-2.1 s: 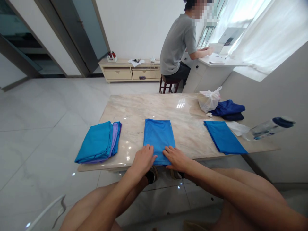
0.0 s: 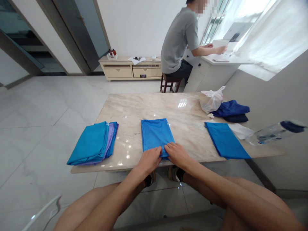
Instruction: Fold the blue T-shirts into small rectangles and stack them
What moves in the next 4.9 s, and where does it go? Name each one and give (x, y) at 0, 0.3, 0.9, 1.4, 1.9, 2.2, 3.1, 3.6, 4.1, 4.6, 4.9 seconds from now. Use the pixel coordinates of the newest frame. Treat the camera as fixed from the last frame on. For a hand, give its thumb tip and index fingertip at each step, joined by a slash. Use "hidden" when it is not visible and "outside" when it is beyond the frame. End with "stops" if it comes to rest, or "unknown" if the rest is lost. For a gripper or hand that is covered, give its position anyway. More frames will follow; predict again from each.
light blue T-shirt: (157, 137) (157, 136) (158, 141) (158, 142) (159, 143) (159, 146) (160, 144) (157, 129) (158, 134) (158, 137) (158, 133)
left hand: (160, 157)/(161, 155) (156, 158)/(159, 155) (159, 156)/(157, 156) (147, 150)/(147, 150) (144, 148)/(143, 145) (144, 145)/(142, 145) (152, 139)/(145, 143) (142, 124)/(137, 126) (141, 125)/(138, 129) (145, 129)/(140, 128) (143, 128)/(139, 128)
right hand: (168, 155)/(165, 152) (166, 155)/(164, 154) (167, 158)/(167, 159) (169, 152)/(171, 153) (176, 149)/(174, 147) (173, 145)/(175, 145) (170, 140)/(172, 137) (175, 124)/(178, 122) (177, 127)/(177, 125) stops

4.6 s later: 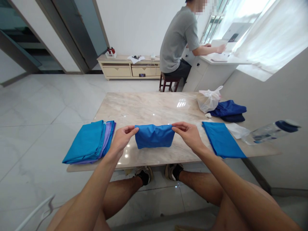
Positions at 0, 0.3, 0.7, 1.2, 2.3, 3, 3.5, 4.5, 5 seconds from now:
light blue T-shirt: (154, 135) (154, 132) (153, 132) (154, 133) (151, 148) (149, 149) (150, 147) (91, 134) (91, 135)
left hand: (141, 127)/(137, 127) (139, 127)/(135, 127) (136, 124)/(134, 125) (136, 125)/(132, 128) (150, 152)/(151, 142) (137, 143)/(134, 141) (146, 144)/(141, 146) (76, 150)/(71, 148) (103, 189)/(106, 185)
right hand: (170, 128)/(171, 126) (171, 126)/(172, 125) (173, 128)/(171, 123) (174, 126)/(175, 127) (156, 159)/(152, 147) (158, 151)/(155, 147) (173, 128)/(171, 125) (172, 140)/(171, 138) (157, 145)/(157, 143)

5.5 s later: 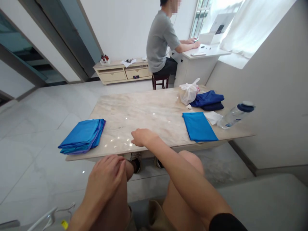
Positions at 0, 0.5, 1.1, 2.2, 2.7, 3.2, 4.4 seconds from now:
blue T-shirt with chest logos: (199, 126) (199, 126) (199, 126) (194, 125) (180, 115) (136, 120) (135, 128)
left hand: (123, 160)/(124, 161) (143, 127)/(141, 127) (143, 142)/(143, 138) (155, 144)/(153, 141) (141, 135)/(139, 133) (126, 128)/(124, 127) (118, 136)/(117, 137)

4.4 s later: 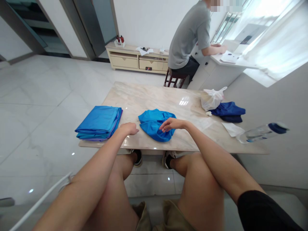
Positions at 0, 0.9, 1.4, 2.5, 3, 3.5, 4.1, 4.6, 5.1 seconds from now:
blue T-shirt with chest logos: (156, 124) (165, 133) (162, 133) (165, 129) (165, 130) (163, 133) (160, 135) (163, 133) (165, 135)
left hand: (140, 129)/(135, 129) (159, 134)/(160, 130) (149, 136)/(150, 130) (148, 140)/(140, 139) (162, 163)/(161, 160) (150, 124)/(149, 121) (147, 143)/(147, 132) (134, 123)/(134, 120) (150, 112)/(149, 117)
right hand: (164, 130)/(161, 129) (176, 128)/(174, 127) (170, 125)/(171, 122) (187, 128)/(188, 129) (171, 123)/(173, 119) (162, 122)/(159, 121) (163, 128)/(158, 123) (170, 120)/(169, 118) (168, 123)/(165, 123)

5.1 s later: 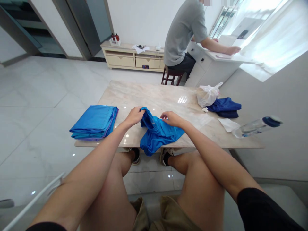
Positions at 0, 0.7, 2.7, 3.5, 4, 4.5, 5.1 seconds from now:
blue T-shirt with chest logos: (159, 132) (157, 128) (167, 90) (164, 153) (158, 137) (160, 126) (159, 128)
left hand: (145, 110)/(144, 114) (147, 93)/(141, 108) (90, 21)/(86, 42) unknown
right hand: (163, 121)/(160, 120) (160, 103)/(165, 110) (242, 42)/(234, 47) outside/(302, 138) (192, 104)/(194, 107) (177, 93)/(178, 94) (174, 126)/(176, 123)

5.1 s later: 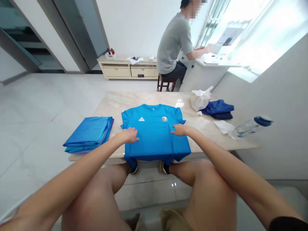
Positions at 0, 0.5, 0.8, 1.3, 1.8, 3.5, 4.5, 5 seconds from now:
left hand: (139, 139)/(136, 134) (137, 141)/(136, 134) (135, 140)/(135, 130) (139, 145)/(134, 143) (139, 138)/(139, 135) (139, 137)/(137, 134) stops
right hand: (170, 132)/(172, 129) (175, 131)/(173, 129) (173, 138)/(171, 129) (177, 132)/(178, 133) (184, 126)/(186, 127) (181, 124)/(184, 122) (200, 128)/(201, 127) (190, 119)/(192, 120)

